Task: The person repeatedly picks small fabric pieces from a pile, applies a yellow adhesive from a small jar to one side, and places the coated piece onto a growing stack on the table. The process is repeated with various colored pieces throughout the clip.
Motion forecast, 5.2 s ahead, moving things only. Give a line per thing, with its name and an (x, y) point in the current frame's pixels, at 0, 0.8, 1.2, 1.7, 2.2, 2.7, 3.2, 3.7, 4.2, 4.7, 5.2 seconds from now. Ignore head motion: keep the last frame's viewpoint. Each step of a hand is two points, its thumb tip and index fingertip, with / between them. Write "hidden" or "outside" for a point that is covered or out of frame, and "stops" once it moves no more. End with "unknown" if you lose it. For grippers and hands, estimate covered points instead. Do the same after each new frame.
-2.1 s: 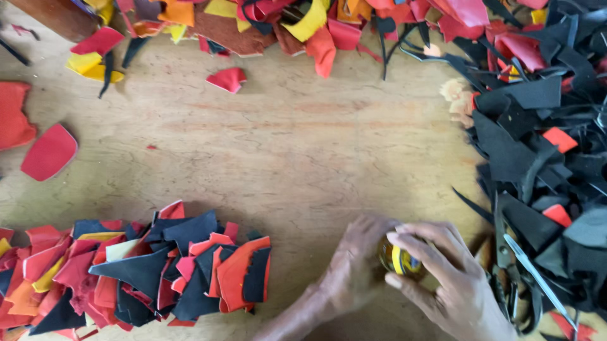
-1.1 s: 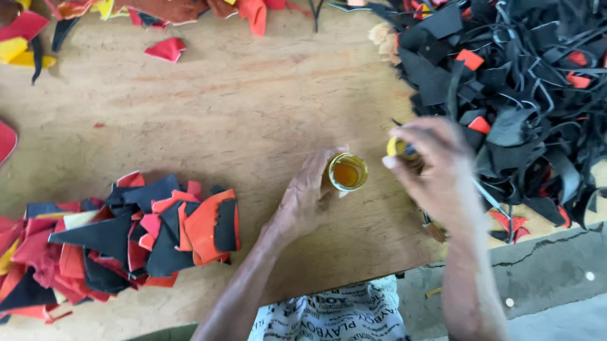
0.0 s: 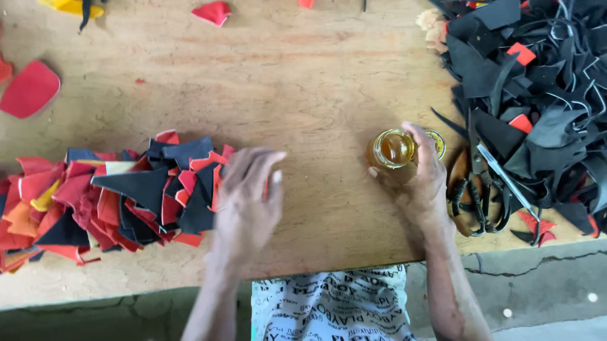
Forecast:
small glass jar of yellow adhesive: (392, 152) (395, 147) (395, 148) (392, 155) (391, 148) (403, 144) (401, 153) (401, 139) (400, 135) (405, 122) (405, 122)
narrow black fabric piece with notched edge: (282, 179) (303, 162) (329, 151) (337, 132) (336, 139) (338, 131) (341, 128) (348, 138) (346, 136) (346, 137) (349, 130)
left hand: (276, 172)/(279, 151) (296, 164)/(293, 142) (326, 151)/(315, 141) (332, 144)/(335, 126) (331, 153)/(335, 132) (335, 150)/(325, 114) (339, 154)/(332, 112) (340, 160)/(340, 121) (341, 157)/(335, 120) (343, 155)/(334, 120) (342, 148)/(337, 112)
right hand: (371, 171)/(408, 126) (373, 171)/(414, 122) (376, 169)/(411, 124) (383, 175)/(408, 128) (377, 169)/(414, 124) (389, 164)/(428, 127) (396, 176)/(427, 131) (386, 174)/(454, 110) (400, 165)/(418, 100) (400, 179)/(396, 139) (415, 165)/(413, 127)

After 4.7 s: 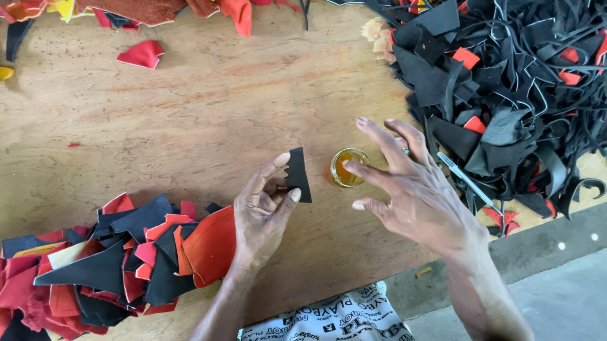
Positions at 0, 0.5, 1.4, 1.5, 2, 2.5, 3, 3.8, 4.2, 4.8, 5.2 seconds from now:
narrow black fabric piece with notched edge: (299, 175) (300, 168) (314, 147) (318, 150) (327, 155) (319, 145) (314, 133) (325, 156) (311, 123) (356, 68) (368, 63)
left hand: (300, 191)/(285, 155) (297, 186)/(286, 147) (309, 166)/(301, 117) (312, 170)/(306, 120) (317, 177)/(315, 117) (309, 164)/(310, 106) (307, 156)/(299, 95) (315, 176)/(315, 113) (310, 139)/(293, 84) (349, 76)/(361, 71) (354, 77)/(370, 72)
right hand: (360, 212)/(350, 171) (373, 200)/(365, 163) (388, 217)/(419, 147) (363, 219)/(381, 146) (338, 219)/(357, 122) (328, 221)/(332, 151) (329, 214)/(320, 178) (352, 142)/(368, 82) (346, 225)/(328, 218) (426, 149)/(432, 129) (426, 145)/(435, 120)

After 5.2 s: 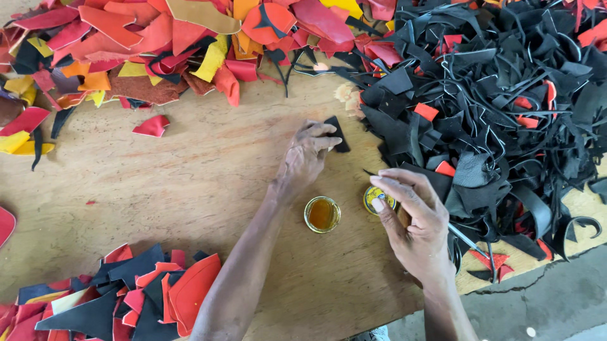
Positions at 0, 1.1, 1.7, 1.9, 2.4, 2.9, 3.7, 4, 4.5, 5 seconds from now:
small glass jar of yellow adhesive: (322, 214) (334, 213) (282, 258) stops
narrow black fabric piece with notched edge: (337, 134) (324, 140) stops
broad orange-red fabric piece: (193, 291) (193, 291) (193, 291) (193, 291) (200, 287) (205, 292) (230, 258) (236, 256) (236, 251) (242, 260)
left hand: (327, 145)/(338, 141) (229, 241)/(227, 216) (176, 302)/(124, 260) (173, 297)/(127, 260) (184, 304)/(184, 270) (202, 290)/(199, 278) (229, 244)/(228, 221) (232, 245)/(233, 222) (234, 236)/(228, 220) (245, 269)/(240, 226)
right hand: (377, 200)/(376, 179) (322, 231)/(345, 167) (213, 316)/(205, 245) (205, 321)/(195, 253) (214, 305)/(205, 244) (274, 267)/(279, 214) (307, 295)/(292, 251) (316, 283)/(299, 252) (316, 292)/(303, 261) (285, 312)/(277, 236)

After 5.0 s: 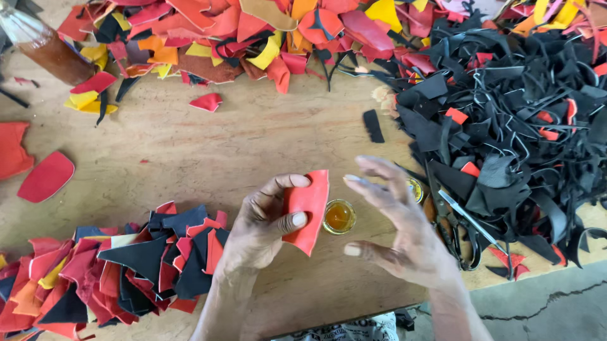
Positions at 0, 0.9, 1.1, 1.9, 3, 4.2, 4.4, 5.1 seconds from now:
broad orange-red fabric piece: (306, 210) (308, 190) (313, 187) (314, 190) (311, 203) (352, 143) (356, 136) (359, 132)
left hand: (306, 220)/(304, 184) (305, 198)/(303, 164) (308, 196)/(306, 164) (310, 199)/(311, 167) (307, 210)/(308, 175) (338, 158)/(343, 149) (345, 149)/(350, 143) (346, 142)/(355, 138)
right hand: (344, 254)/(348, 183) (331, 247)/(324, 208) (336, 234)/(329, 201) (339, 205)/(333, 181) (354, 214)/(330, 193) (407, 178)/(415, 150) (404, 174)/(415, 146) (398, 177)/(416, 145)

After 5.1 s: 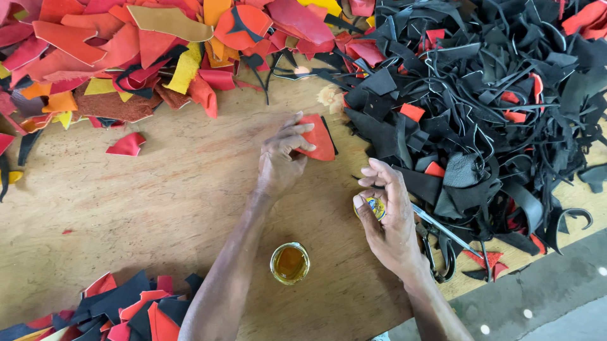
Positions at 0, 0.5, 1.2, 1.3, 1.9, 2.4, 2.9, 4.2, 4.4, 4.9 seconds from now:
curved black fabric piece: hidden hidden (189, 309) (192, 301) (196, 304) (214, 292) (220, 272) (209, 264) (216, 263) (214, 251)
left hand: (302, 153)/(310, 149) (286, 153)/(307, 147) (191, 279)/(185, 258) (193, 287)/(182, 267) (194, 280)/(193, 270) (215, 276)/(210, 268) (225, 269)/(216, 245) (206, 263)/(202, 234) (211, 264)/(206, 236) (211, 252)/(205, 232)
right hand: (357, 198)/(372, 162) (353, 206)/(369, 166) (277, 303)/(271, 223) (273, 302)/(263, 228) (306, 293)/(292, 266) (311, 307)/(289, 280) (292, 340)/(320, 292) (257, 312)/(215, 302) (259, 291)/(226, 283) (276, 281)/(226, 289)

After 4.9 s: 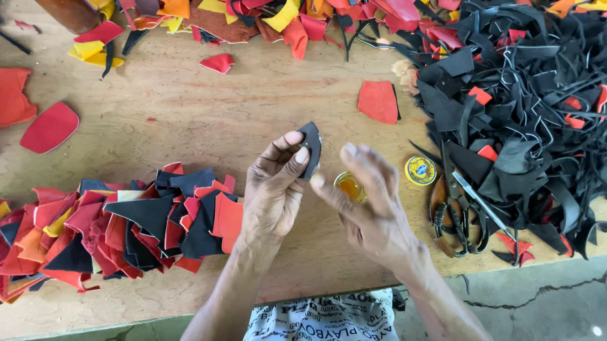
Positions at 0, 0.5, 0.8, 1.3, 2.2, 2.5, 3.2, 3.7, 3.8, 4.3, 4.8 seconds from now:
curved black fabric piece: (308, 151) (314, 158) (327, 179) (318, 157) (370, 113) (381, 99) (383, 104) (376, 101) stops
left hand: (301, 154)/(297, 139) (304, 162)/(303, 142) (319, 181)/(321, 158) (311, 159)/(307, 137) (369, 127)/(368, 114) (377, 112)/(378, 94) (374, 119)/(381, 98) (300, 130)/(299, 104) (266, 153)/(270, 135) (227, 227)/(225, 182) (226, 230)/(227, 198)
right hand: (345, 197)/(317, 179) (341, 194)/(320, 172) (345, 173)/(330, 137) (353, 209)/(321, 195) (389, 176)/(416, 135) (395, 174)/(420, 136) (400, 175)/(424, 138) (378, 194)/(399, 152) (368, 199)/(384, 157) (343, 211)/(343, 171) (355, 219)/(344, 183)

